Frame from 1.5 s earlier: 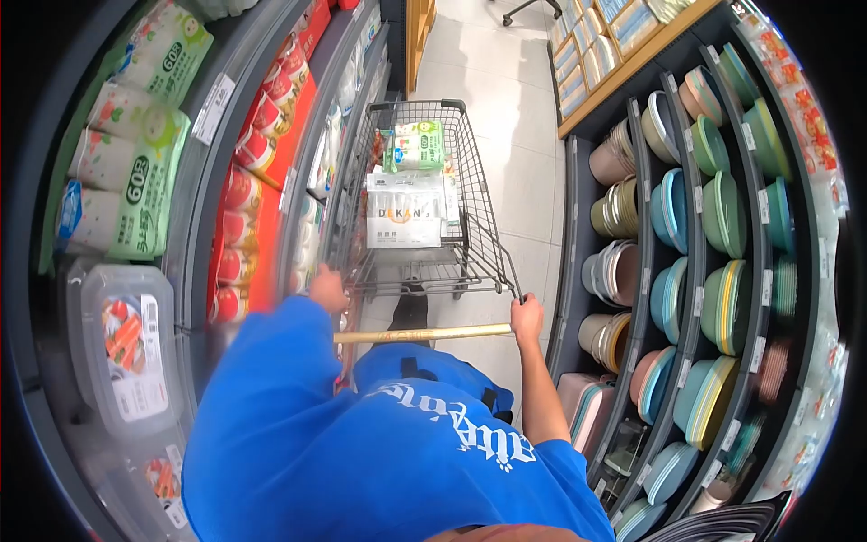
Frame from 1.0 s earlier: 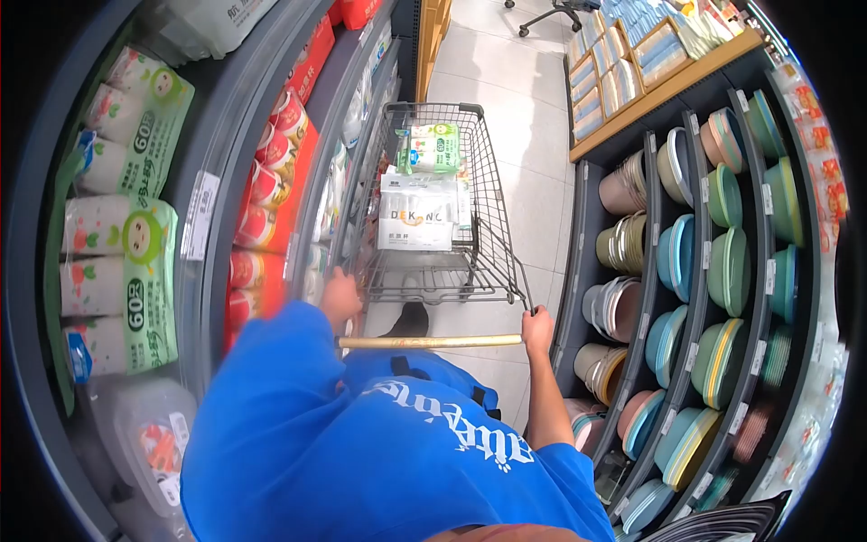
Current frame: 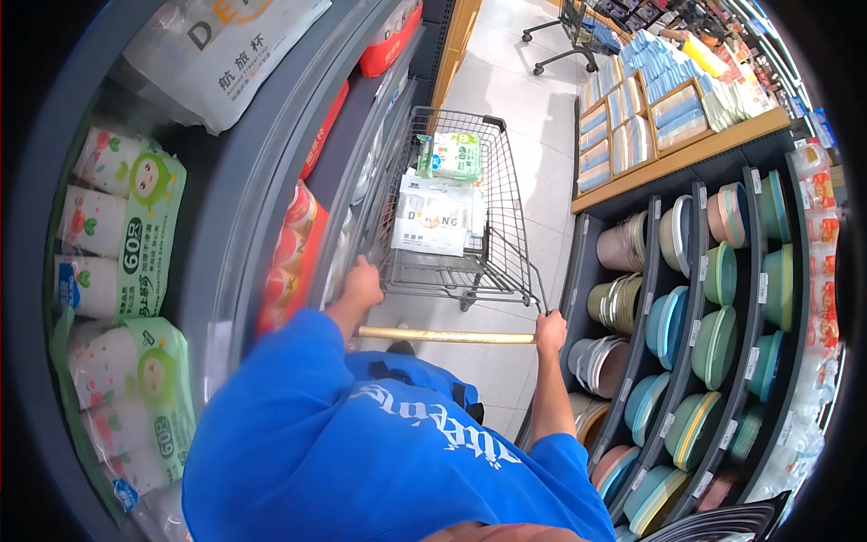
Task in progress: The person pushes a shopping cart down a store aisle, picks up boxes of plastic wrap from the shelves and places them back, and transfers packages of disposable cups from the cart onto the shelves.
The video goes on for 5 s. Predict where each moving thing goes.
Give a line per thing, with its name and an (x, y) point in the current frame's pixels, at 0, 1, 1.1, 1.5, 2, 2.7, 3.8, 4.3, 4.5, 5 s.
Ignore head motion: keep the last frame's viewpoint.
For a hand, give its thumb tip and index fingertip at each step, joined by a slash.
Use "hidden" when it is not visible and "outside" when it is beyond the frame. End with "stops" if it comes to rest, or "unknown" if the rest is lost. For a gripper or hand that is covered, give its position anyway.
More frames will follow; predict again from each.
wire shopping cart: (457, 228) (475, 192) (475, 193) (475, 194) (475, 190) (467, 172) (462, 167) (462, 235) (459, 143) (459, 143)
white DEKANG disposable cup pack: (432, 217) (432, 217) (432, 217) (432, 217) (432, 217) (451, 167) (449, 170) (490, 144) (517, 205) (529, 202)
left hand: (374, 291)/(368, 276) (395, 253)/(388, 238) (396, 254)/(389, 239) (399, 256)/(391, 240) (395, 257)/(391, 243) (384, 252)/(383, 237) (383, 246)/(383, 234) (403, 252)/(395, 231) (406, 227)/(410, 206) (468, 238)/(428, 154)
right hand: (543, 314)/(549, 319) (562, 275)/(569, 279) (563, 274)/(570, 279) (567, 265)/(567, 279) (560, 257)/(563, 270) (475, 217)/(487, 206) (455, 202)/(468, 196) (525, 195)/(529, 183) (568, 246)/(561, 227) (553, 252)/(579, 225)

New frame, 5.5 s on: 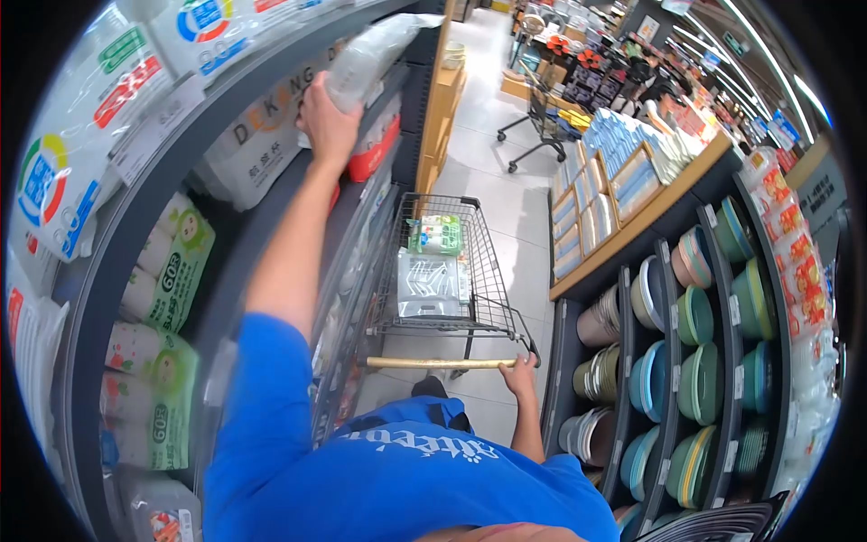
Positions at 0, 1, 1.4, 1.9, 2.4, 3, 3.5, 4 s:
wire shopping cart: (451, 282) (447, 277) (450, 275) (448, 276) (435, 282) (437, 288) (442, 303) (429, 331)
left hand: (360, 99)/(322, 71) (353, 80)/(318, 68) (353, 74)/(316, 57) (395, 319)/(380, 285) (364, 346)/(362, 330) (359, 354)/(366, 333) (361, 376)/(367, 354) (338, 409)/(344, 388)
right hand: (497, 366)/(518, 356) (497, 358)/(509, 353) (498, 358)/(509, 354) (532, 344)/(545, 337) (525, 359)/(528, 357) (525, 361)/(530, 357) (530, 381)/(533, 378) (503, 404)/(513, 403)

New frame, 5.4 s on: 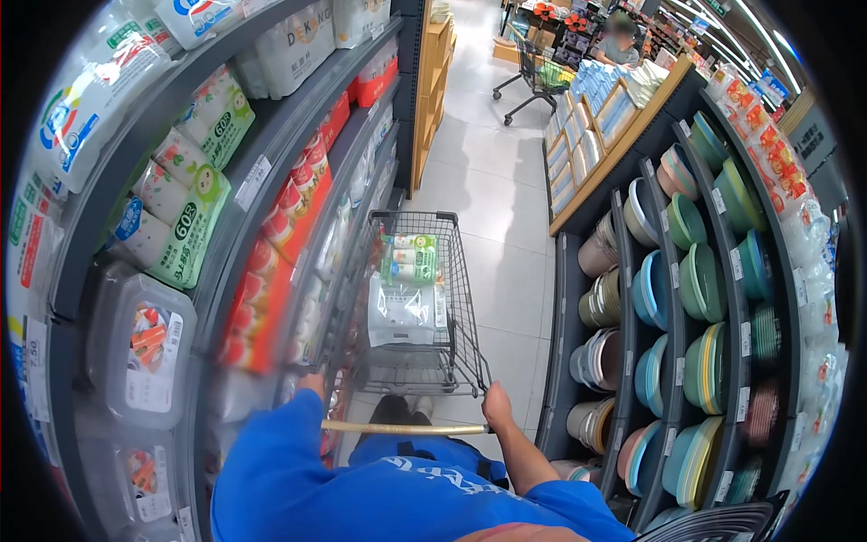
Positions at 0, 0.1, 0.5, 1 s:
wire shopping cart: (417, 314) (414, 320) (405, 339) (393, 374)
left hand: (319, 388)/(317, 384) (317, 394)/(315, 391) (311, 415)/(312, 413) (310, 445)/(308, 440)
right hand: (490, 398)/(494, 391) (488, 406)/(491, 400) (485, 420)/(488, 419) (479, 448)/(481, 447)

